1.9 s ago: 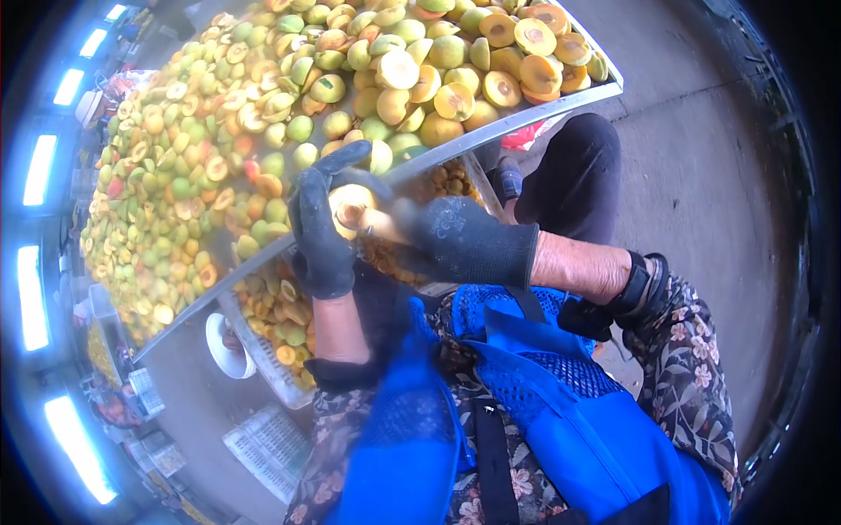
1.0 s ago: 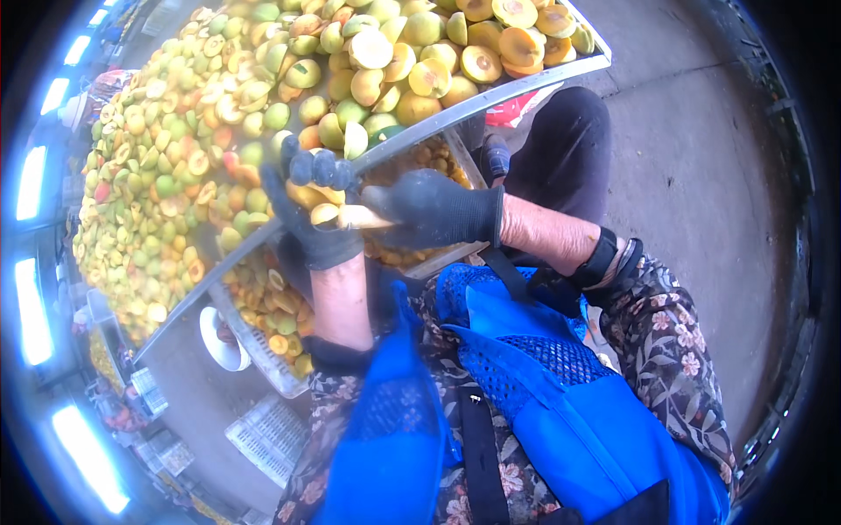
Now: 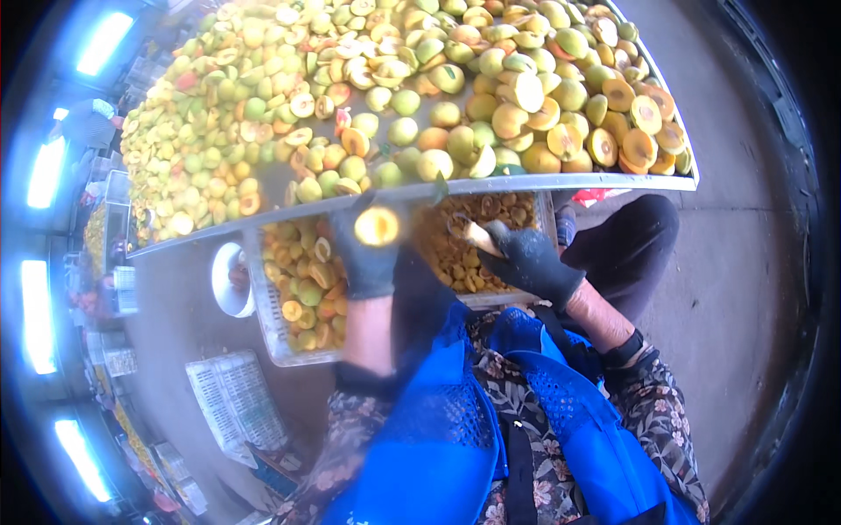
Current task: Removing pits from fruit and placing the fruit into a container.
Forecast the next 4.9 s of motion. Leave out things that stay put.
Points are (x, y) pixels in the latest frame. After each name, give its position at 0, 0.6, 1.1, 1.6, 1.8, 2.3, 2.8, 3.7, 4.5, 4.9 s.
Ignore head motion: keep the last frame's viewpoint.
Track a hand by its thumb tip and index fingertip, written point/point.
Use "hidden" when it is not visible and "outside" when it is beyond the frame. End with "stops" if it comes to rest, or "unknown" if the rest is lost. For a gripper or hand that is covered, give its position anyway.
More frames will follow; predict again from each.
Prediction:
wooden-handled pitting knife: (478, 238) (503, 254) (496, 223) (452, 215) (446, 218) (466, 233) (458, 239) (478, 210) (538, 244) (536, 246)
yellow peach half: (355, 142) (350, 143) (331, 149) (412, 176) (429, 183) (458, 199) (454, 210) (412, 203) hidden hidden
yellow peach half: hidden hidden hidden hidden hidden hidden hidden hidden (390, 71) (384, 108)
left hand: (382, 211)/(363, 194) (354, 154)/(347, 131) (339, 146)/(330, 138) (406, 157)/(357, 118) (364, 170)/(375, 115) (400, 138)/(460, 135) (382, 136)/(471, 146) (418, 196)/(393, 165) (398, 82)/(389, 61) (393, 98)/(381, 91)
right hand: (486, 259)/(491, 239) (511, 271)/(517, 260) (502, 248)/(505, 227) (455, 248)/(465, 214) (456, 256)/(453, 217) (474, 265)/(473, 240) (469, 276)/(464, 264) (478, 235)/(478, 188) (539, 271)/(538, 258) (541, 275)/(538, 260)

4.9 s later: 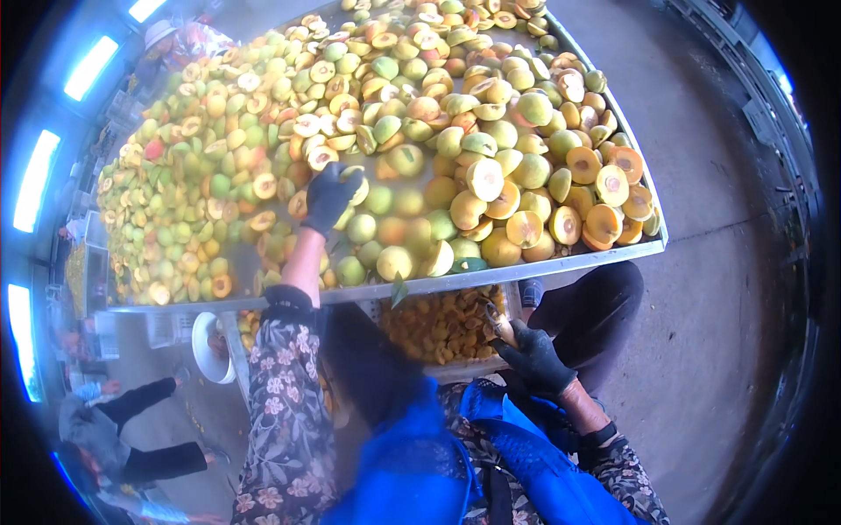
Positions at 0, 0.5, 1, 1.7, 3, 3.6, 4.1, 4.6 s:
wooden-handled pitting knife: (502, 327) (471, 301) (421, 332) (434, 343) (502, 331) (492, 343) (499, 339) (432, 320)
yellow peach half: (353, 185) (355, 238) (393, 303) (405, 324) (355, 337) hidden hidden hidden
yellow peach half: hidden hidden hidden hidden hidden hidden (373, 181) (385, 298)
left hand: (363, 175)/(351, 166) (326, 243)/(347, 214) (351, 287)/(369, 254) (356, 293)/(409, 259) (315, 316)/(342, 297) (300, 282)/(280, 264) (386, 187)/(367, 161) (395, 276)/(372, 226)
right hand: (507, 355)/(504, 340) (464, 325)/(471, 291) (432, 358)/(405, 318) (432, 375)/(435, 355) (506, 347)/(514, 338) (491, 357)/(500, 355) (505, 357)/(502, 345) (431, 350)/(434, 305)

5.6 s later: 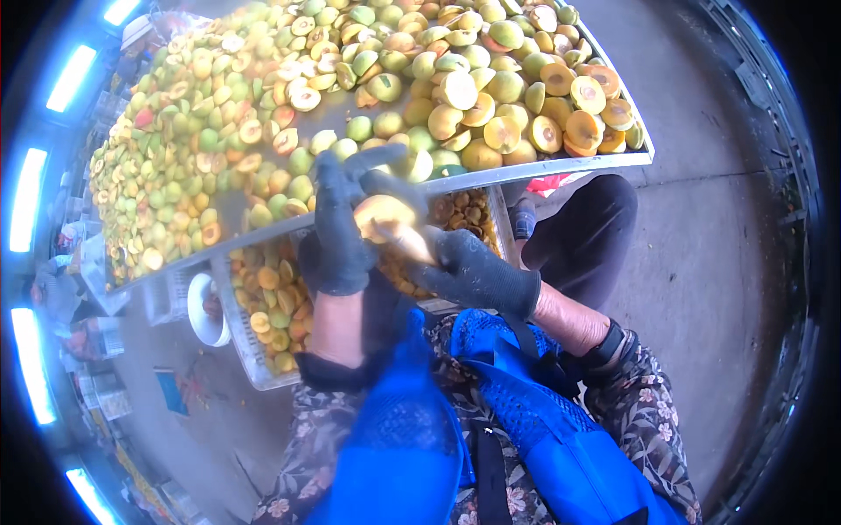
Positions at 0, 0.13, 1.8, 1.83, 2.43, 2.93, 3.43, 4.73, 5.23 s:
wooden-handled pitting knife: (410, 243) (410, 236) (496, 260) (495, 259) (434, 161) (403, 206) (419, 225) (410, 242) (408, 239)
yellow peach half: (305, 98) (305, 98) (303, 96) (305, 96) (383, 145) (368, 179) (404, 202) (413, 198) (389, 188)
left hand: (323, 156)/(397, 154) (344, 145)/(403, 155) (310, 100)/(297, 96) (311, 101)/(298, 97) (384, 155)/(363, 123) (391, 168)/(336, 130) (387, 164)/(380, 126) (305, 150)/(400, 145) (309, 162)/(376, 135)
right hand: (413, 276)/(412, 251) (421, 266)/(419, 245) (495, 273)/(503, 266) (495, 274)/(503, 266) (419, 188)/(432, 163) (411, 240)/(397, 179) (429, 257)/(410, 208) (414, 279)/(405, 239) (417, 275)/(411, 269)

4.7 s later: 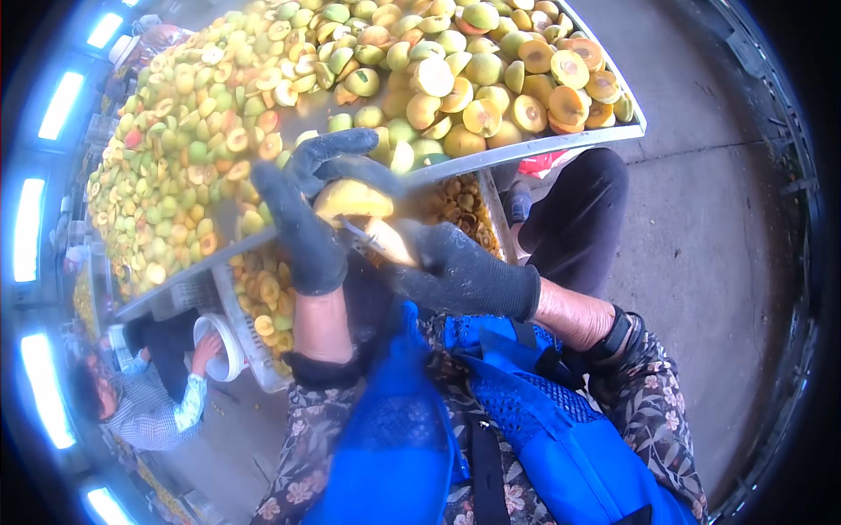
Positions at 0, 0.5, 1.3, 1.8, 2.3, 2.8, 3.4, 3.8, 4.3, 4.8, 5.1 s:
wooden-handled pitting knife: (384, 240) (387, 236) (479, 255) (483, 252) (455, 222) (390, 176) (396, 223) (385, 226) (379, 246) (434, 233) (471, 256)
yellow peach half: hidden hidden hidden (282, 97) (296, 119) (334, 185) (363, 212) (358, 212) (359, 221) (322, 228) hidden
left hand: (258, 165)/(361, 144) (281, 171)/(343, 136) (242, 315)/(235, 309) (286, 98)/(271, 99) (297, 119)/(286, 107) (353, 167)/(300, 135) (336, 156)/(374, 136) (291, 186)/(345, 154) (305, 169)/(368, 168) (277, 212)/(300, 185) (246, 273)/(241, 267)
right hand: (392, 277)/(379, 238) (397, 273)/(392, 266) (480, 260)/(484, 258) (483, 265)/(495, 258) (459, 240)/(452, 218) (378, 208)/(380, 187) (409, 254)/(376, 219) (398, 262)/(382, 227) (395, 280)/(395, 260) (441, 251)/(435, 234) (475, 268)/(479, 256)

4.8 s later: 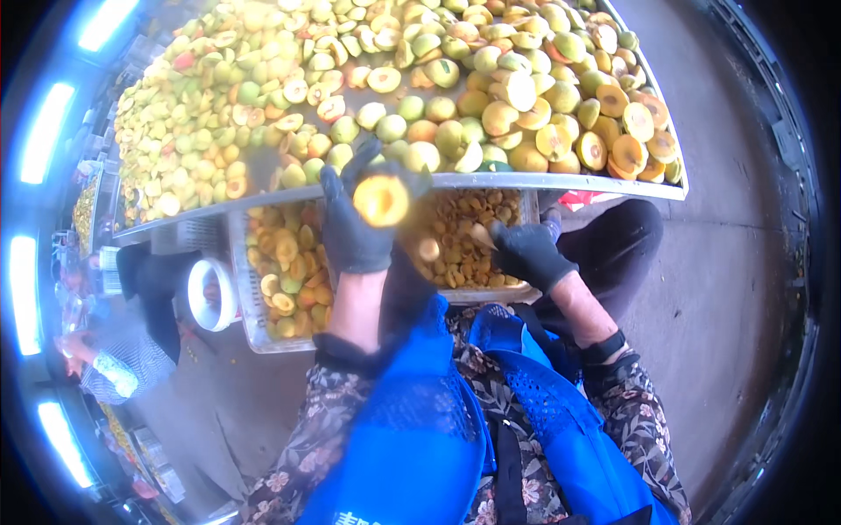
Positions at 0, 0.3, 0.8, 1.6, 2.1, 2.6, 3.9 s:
wooden-handled pitting knife: (482, 236) (501, 267) (504, 266) (457, 209) (454, 222) (454, 231) (504, 268)
yellow peach half: (384, 80) (384, 80) (389, 82) (424, 180) (440, 199) (445, 199) hidden
left hand: (341, 172)/(370, 152) (276, 225)/(271, 218) (408, 92)/(405, 80) (388, 157)/(409, 124) (434, 163)/(434, 129) (402, 149)/(445, 141) (341, 105)/(332, 89)
right hand: (484, 255)/(482, 238) (503, 279)/(509, 269) (505, 282)/(514, 273) (451, 231)/(458, 207) (459, 249)/(441, 196) (456, 261)/(449, 226) (505, 280)/(512, 274)

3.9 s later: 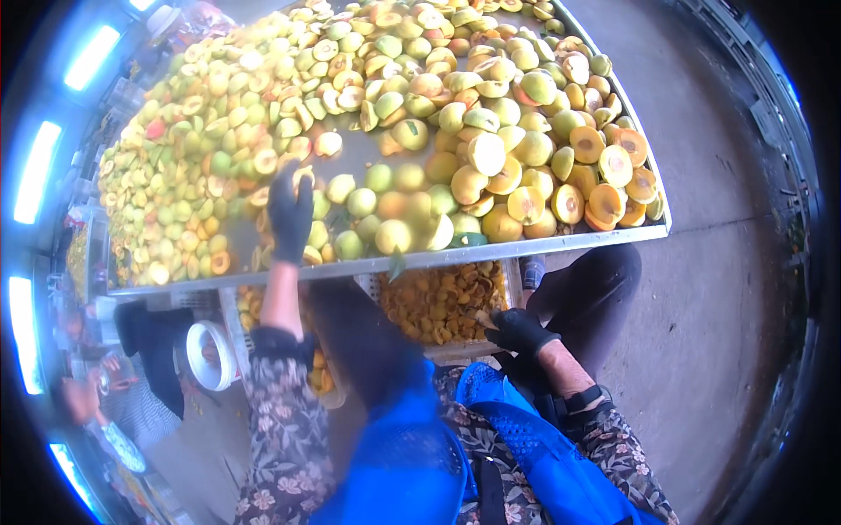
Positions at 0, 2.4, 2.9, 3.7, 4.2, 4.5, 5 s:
wooden-handled pitting knife: (486, 320) (471, 313) (481, 318) (492, 318) (484, 312) (487, 322) (423, 290)
red-tinged peach half: (327, 144) (341, 258) hidden hidden hidden hidden hidden
yellow peach half: hidden hidden hidden hidden (358, 124) (305, 148) (338, 257)
left hand: (305, 182)/(293, 165) (340, 256)/(329, 238) (317, 193)/(307, 176) (364, 143)/(374, 126) (361, 132)/(356, 115) (308, 142)/(308, 133) (300, 252)/(313, 198)
right hand: (488, 333)/(495, 324) (477, 331)/(475, 316) (488, 331)/(489, 320) (489, 332)/(499, 321) (485, 328)/(496, 317) (487, 336)/(495, 322) (420, 321)/(431, 293)

